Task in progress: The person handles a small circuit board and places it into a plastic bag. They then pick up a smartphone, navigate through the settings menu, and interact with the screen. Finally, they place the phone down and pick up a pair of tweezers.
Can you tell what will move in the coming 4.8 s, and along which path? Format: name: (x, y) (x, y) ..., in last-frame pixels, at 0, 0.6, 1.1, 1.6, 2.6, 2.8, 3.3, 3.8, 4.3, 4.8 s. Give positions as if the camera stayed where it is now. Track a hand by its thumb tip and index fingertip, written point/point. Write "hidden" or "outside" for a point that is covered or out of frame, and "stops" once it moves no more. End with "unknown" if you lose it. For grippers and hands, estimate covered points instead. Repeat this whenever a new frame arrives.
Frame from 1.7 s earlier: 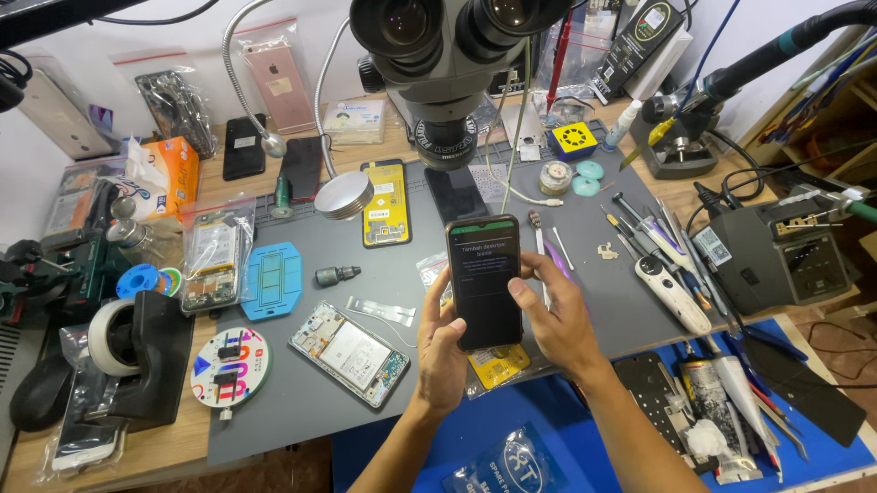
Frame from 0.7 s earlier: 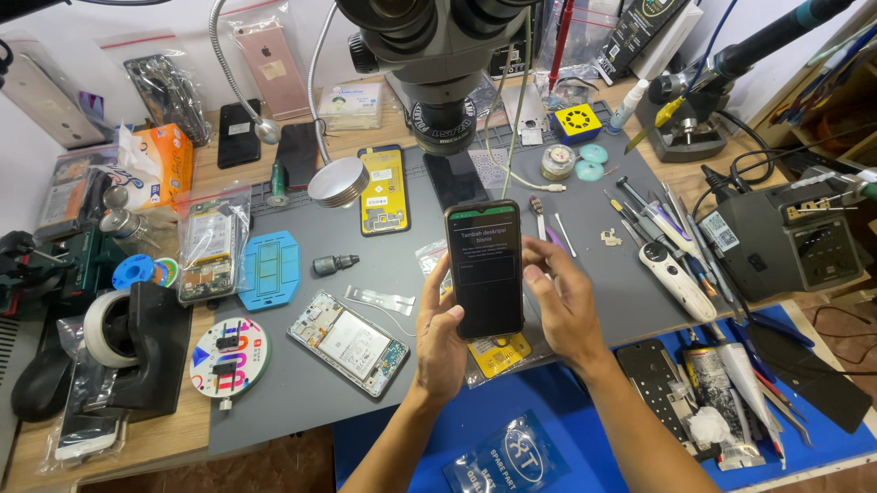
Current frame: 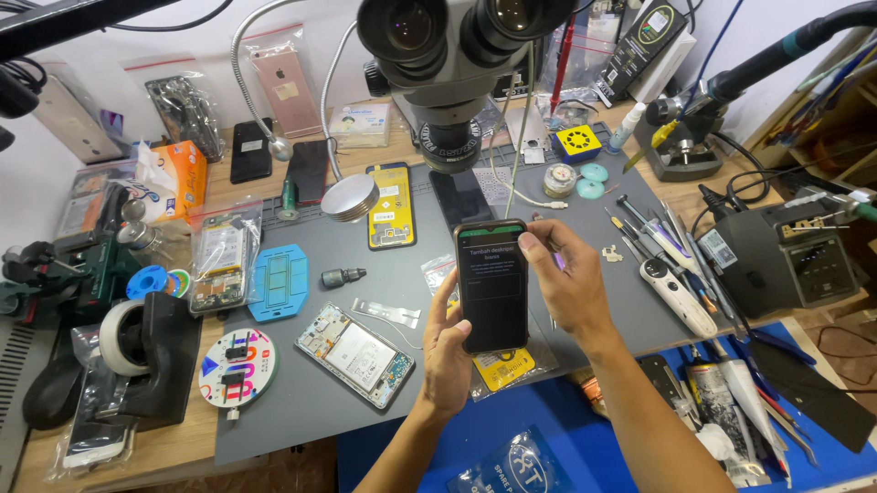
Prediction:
black smartphone in a case: (492, 286) (491, 285) (489, 285) (485, 282) (490, 285) (481, 287) (479, 285) stops
left hand: (465, 326)/(458, 272) (465, 323)/(458, 271) (461, 324)/(456, 271) (458, 326)/(447, 271) (451, 325)/(458, 271) (440, 319)/(449, 268) (436, 316)/(443, 269) (435, 314)/(439, 265) (449, 315)/(442, 269) (460, 318)/(440, 268)
right hand: (527, 236)/(519, 241) (518, 232)/(518, 246) (540, 259)/(517, 254) (515, 305)/(517, 267) (489, 345)/(557, 267) (501, 339)/(543, 273) (513, 313)/(515, 284) (517, 308)/(512, 283) (521, 318)/(512, 284) (527, 323)/(513, 286)

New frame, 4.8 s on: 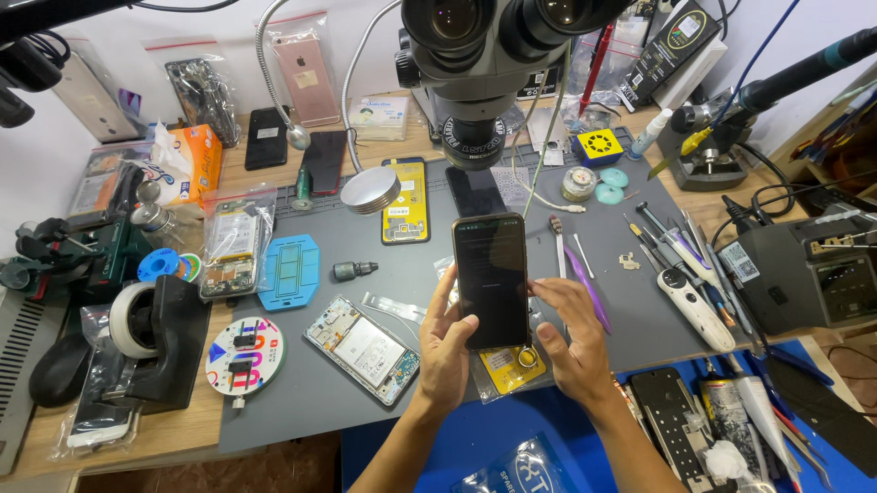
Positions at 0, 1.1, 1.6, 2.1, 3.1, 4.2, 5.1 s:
black smartphone in a case: (492, 282) (493, 281) (495, 280) (494, 281) (496, 277) (620, 279) (624, 277)
small circuit board: hidden hidden hidden hidden hidden (502, 339) (489, 314)
left hand: (474, 318)/(456, 266) (476, 319)/(457, 265) (477, 322)/(454, 265) (477, 319)/(452, 265) (478, 320)/(455, 262) (536, 350)/(544, 298) (482, 333)/(465, 303)
right hand: (544, 327)/(530, 287) (554, 328)/(530, 286) (562, 331)/(530, 289) (553, 332)/(529, 288) (529, 332)/(532, 278) (606, 317)/(661, 285) (511, 332)/(504, 288)

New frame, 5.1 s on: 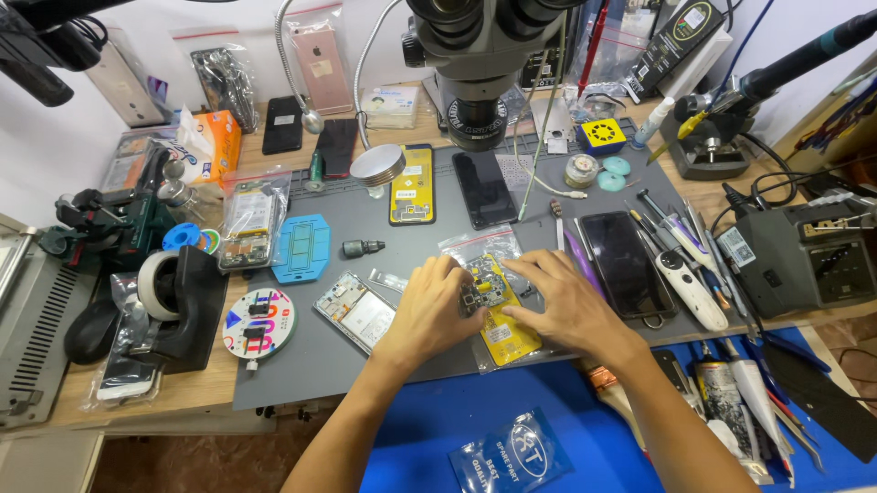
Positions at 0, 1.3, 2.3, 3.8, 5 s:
small circuit board: (486, 288) (425, 237) (441, 238) (414, 198) (418, 179)
left hand: (483, 312)/(467, 283) (419, 264)/(412, 228) (430, 259)/(423, 231) (408, 215)/(395, 209) (407, 192)/(393, 206)
right hand: (510, 311)/(504, 268) (446, 256)/(442, 226) (515, 306)/(520, 287) (445, 215)/(446, 180) (445, 214)/(445, 185)

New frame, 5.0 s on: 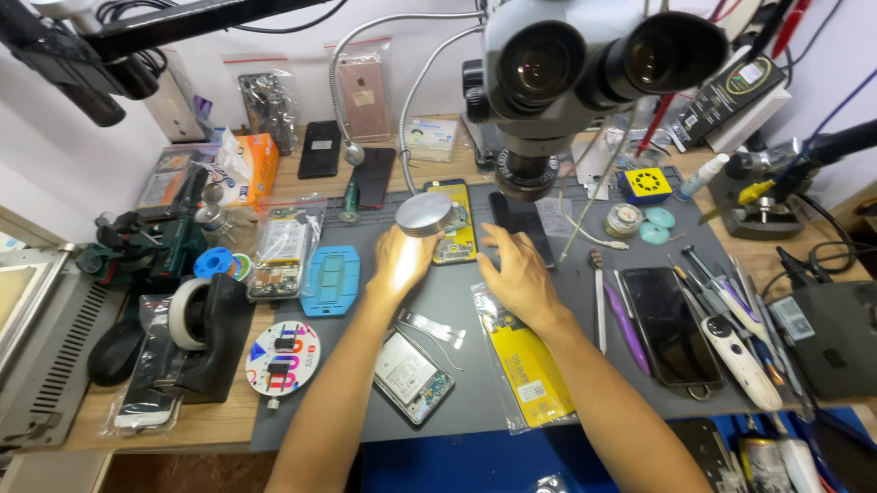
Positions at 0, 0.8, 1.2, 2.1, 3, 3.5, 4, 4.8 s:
black smartphone in a case: (670, 325) (665, 322) (664, 326) (560, 367) (473, 325) (491, 327) stops
small circuit board: (454, 218) (447, 234) stops
left hand: (441, 230)/(425, 242) (430, 250)/(429, 230) (419, 331)/(422, 303) (496, 426)/(530, 375) (432, 330)/(470, 309) (455, 335)/(491, 321) (452, 335)/(488, 324) (448, 334)/(488, 328)
right hand: (481, 257)/(483, 228) (651, 353)/(713, 322) (645, 363)/(703, 329) (542, 443)/(612, 378) (504, 337)/(491, 307) (529, 339)/(511, 309) (529, 347)/(511, 312) (516, 353)/(511, 313)

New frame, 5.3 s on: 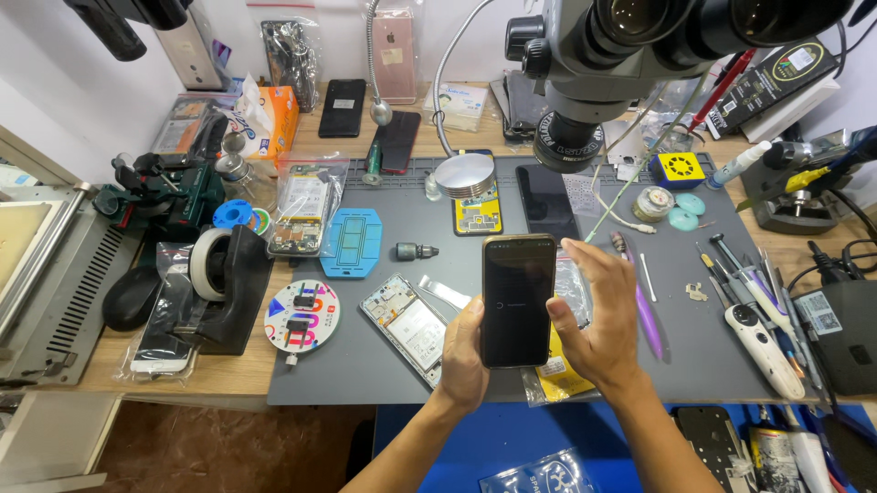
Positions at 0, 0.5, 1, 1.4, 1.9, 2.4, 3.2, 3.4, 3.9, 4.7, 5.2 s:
black smartphone in a case: (518, 300) (516, 299) (515, 300) (510, 292) (487, 278) (493, 282) (489, 282) (483, 279) (478, 277) (483, 278) (490, 284)
left hand: (480, 300)/(519, 302) (479, 299)/(514, 302) (479, 302)/(515, 291) (473, 294)/(510, 289) (447, 280)/(485, 271) (451, 285)/(492, 277) (447, 282)/(493, 273) (444, 281)/(485, 269) (438, 281)/(478, 267) (444, 282)/(481, 271) (451, 287)/(489, 272)
right hand: (552, 303)/(566, 249) (513, 299)/(524, 244) (516, 312)/(521, 277) (557, 342)/(557, 289) (526, 364)/(528, 316) (499, 346)/(507, 305) (493, 337)/(504, 284) (498, 361)/(503, 311) (514, 354)/(511, 327) (528, 350)/(513, 331) (586, 325)/(574, 304)

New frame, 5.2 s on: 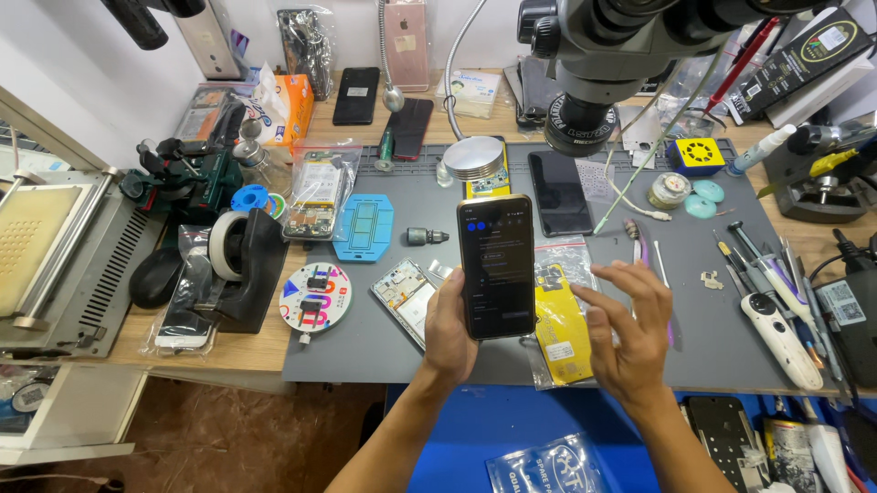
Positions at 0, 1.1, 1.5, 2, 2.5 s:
black smartphone in a case: (497, 267) (520, 282) (524, 291) stops
metal tweezers: (637, 255) (646, 259) (645, 272) (693, 236) (693, 238)
left hand: (458, 269)/(496, 256) (484, 284)/(520, 279) (488, 291)/(526, 292) (486, 292)/(525, 281) (486, 294)/(521, 283)
right hand: (592, 308)/(581, 288) (651, 270)/(652, 253) (652, 295)/(652, 272) (682, 259)/(685, 253) (697, 243)/(704, 242)

